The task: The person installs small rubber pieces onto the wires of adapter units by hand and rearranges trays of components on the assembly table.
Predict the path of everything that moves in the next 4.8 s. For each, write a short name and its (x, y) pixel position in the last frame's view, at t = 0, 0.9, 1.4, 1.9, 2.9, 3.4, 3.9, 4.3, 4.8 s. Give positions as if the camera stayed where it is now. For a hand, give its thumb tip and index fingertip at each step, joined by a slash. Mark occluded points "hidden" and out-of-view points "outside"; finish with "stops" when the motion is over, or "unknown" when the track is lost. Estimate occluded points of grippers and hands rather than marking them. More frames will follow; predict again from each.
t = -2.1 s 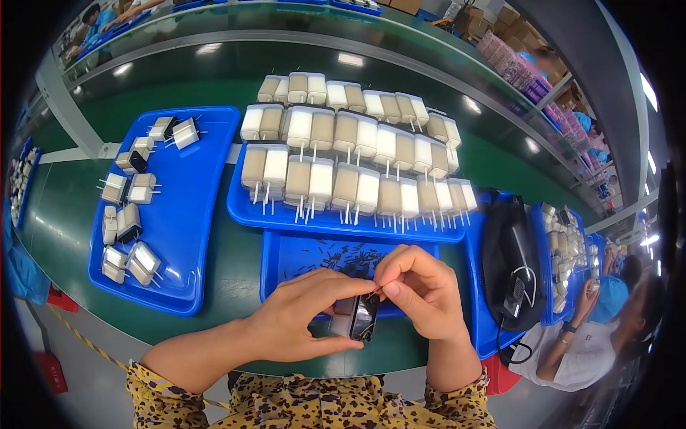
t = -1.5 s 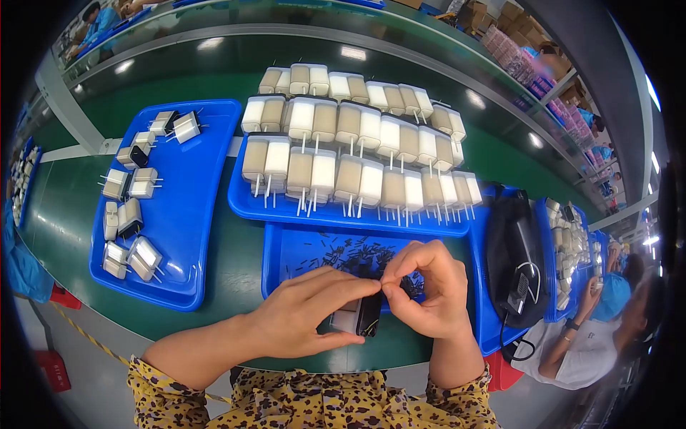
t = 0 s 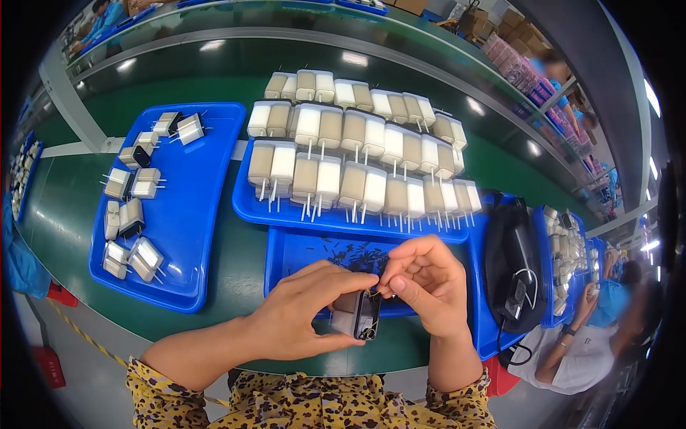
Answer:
white and beige adapter pair with black cap: (356, 313) (356, 315) (355, 315) (355, 315) (354, 314) (354, 315) (353, 309) (351, 308) (344, 287)
left hand: (359, 341)/(373, 277) (359, 339)/(375, 279) (359, 340)/(376, 280) (359, 342)/(377, 279) (359, 340)/(376, 279) (359, 341)/(376, 280) (357, 336)/(370, 276) (359, 334)/(373, 268) (347, 308)/(332, 232)

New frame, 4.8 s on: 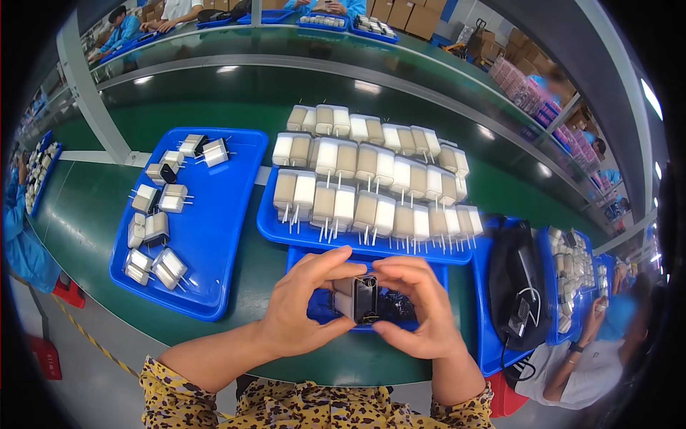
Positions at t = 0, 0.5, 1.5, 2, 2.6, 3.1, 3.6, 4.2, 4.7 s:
white and beige adapter pair with black cap: (356, 299) (428, 189) (369, 135) stops
white and beige adapter pair with black cap: (173, 197) (173, 197) (186, 200) (193, 201) (345, 287) (357, 306) (374, 322) (379, 324) (376, 329)
left hand: (358, 319)/(348, 249) (364, 330)/(360, 288) (200, 199)/(187, 170) (191, 217)/(191, 177) (343, 312)/(349, 252) (355, 343)/(356, 258) (364, 344)/(376, 297) (368, 351)/(405, 306) (365, 355)/(401, 326)
right hand: (378, 317)/(386, 268) (415, 224)/(449, 164) (383, 311)/(388, 302) (396, 297)/(391, 294) (403, 295)/(404, 293) (433, 292)/(429, 286) (420, 309)/(419, 302) (417, 305)/(417, 300) (399, 315)/(402, 311)

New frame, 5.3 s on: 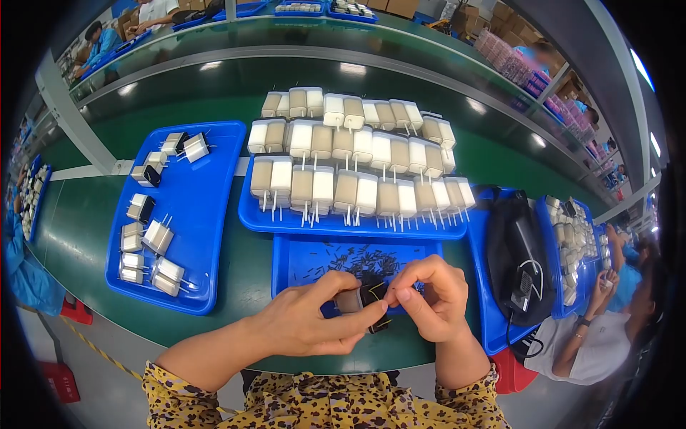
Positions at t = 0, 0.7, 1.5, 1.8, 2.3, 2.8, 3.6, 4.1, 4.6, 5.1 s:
white and beige adapter pair with black cap: (363, 304) (367, 311) (366, 311) (365, 312) (366, 312) (366, 309) (363, 306) (354, 299) (354, 288) (351, 282)
left hand: (354, 332)/(383, 308) (361, 336)/(372, 279) (362, 337)/(367, 277) (361, 337)/(366, 279) (361, 337)/(367, 280) (359, 333)/(368, 275) (360, 332)/(366, 267) (351, 323)/(355, 272) (349, 313)/(352, 265) (346, 305)/(352, 259)
right hand: (396, 289)/(398, 286) (397, 280)/(396, 274) (395, 285)/(393, 278) (393, 286)/(392, 279) (394, 287)/(394, 279) (382, 290)/(382, 282) (380, 290)/(381, 278) (378, 275)/(375, 270) (397, 279)/(372, 265) (364, 299)/(376, 262)

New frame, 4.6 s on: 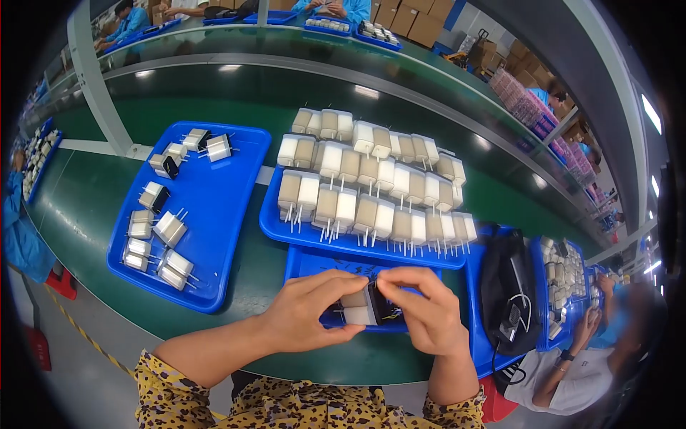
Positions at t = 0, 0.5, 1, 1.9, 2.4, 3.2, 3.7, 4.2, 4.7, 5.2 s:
white and beige adapter pair with black cap: (366, 302) (364, 297) (364, 312) (364, 312) (363, 311) (365, 310) (363, 311) (367, 315) (367, 323) (365, 317)
left hand: (357, 326)/(367, 281) (357, 318)/(369, 276) (358, 336)/(375, 300) (357, 338)/(376, 286) (359, 339)/(376, 280) (360, 338)/(379, 279) (356, 336)/(383, 284) (365, 344)/(381, 284) stops
right hand: (405, 298)/(386, 283) (373, 313)/(390, 280) (389, 309)/(390, 301) (388, 299)/(391, 295) (385, 300)/(387, 295) (390, 297)/(391, 292) (369, 308)/(367, 292) (388, 291)/(387, 287) (402, 290)/(397, 288) (395, 281)/(398, 279)

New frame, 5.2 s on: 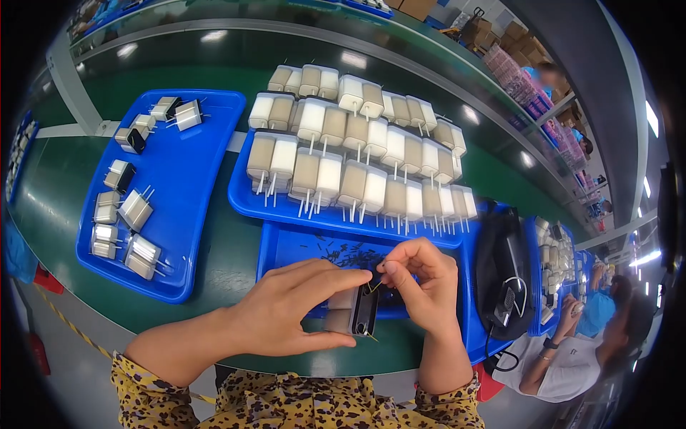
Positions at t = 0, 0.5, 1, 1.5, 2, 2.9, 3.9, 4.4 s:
white and beige adapter pair with black cap: (353, 310) (352, 310) (353, 311) (349, 308) (349, 312) (350, 310) (453, 264) (402, 110)
left hand: (352, 343)/(370, 273) (352, 343)/(369, 274) (352, 344)/(367, 274) (349, 340)/(365, 271) (346, 340)/(365, 277) (349, 337)/(364, 265) (352, 328)/(363, 267) (325, 299)/(337, 272)
right hand: (386, 263)/(391, 262) (389, 273)/(396, 252) (389, 277)/(399, 255) (373, 288)/(379, 259) (377, 293)/(375, 284) (382, 299)/(374, 290) (454, 286)/(474, 213) (414, 103)/(429, 112)

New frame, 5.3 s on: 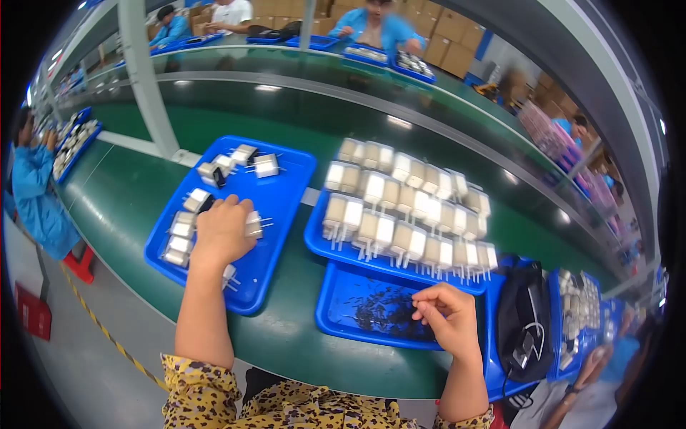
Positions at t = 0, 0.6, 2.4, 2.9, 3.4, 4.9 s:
white and beige adapter pair with black cap: (248, 225) (341, 286) (391, 334) (390, 333) (392, 328) (384, 317)
left hand: (247, 239)/(245, 213) (354, 315)/(353, 250) (392, 355)/(414, 304) (390, 358)/(409, 305) (389, 352)/(407, 300) (383, 333)/(401, 297)
right hand: (420, 306)/(416, 298) (456, 302)/(456, 284) unknown

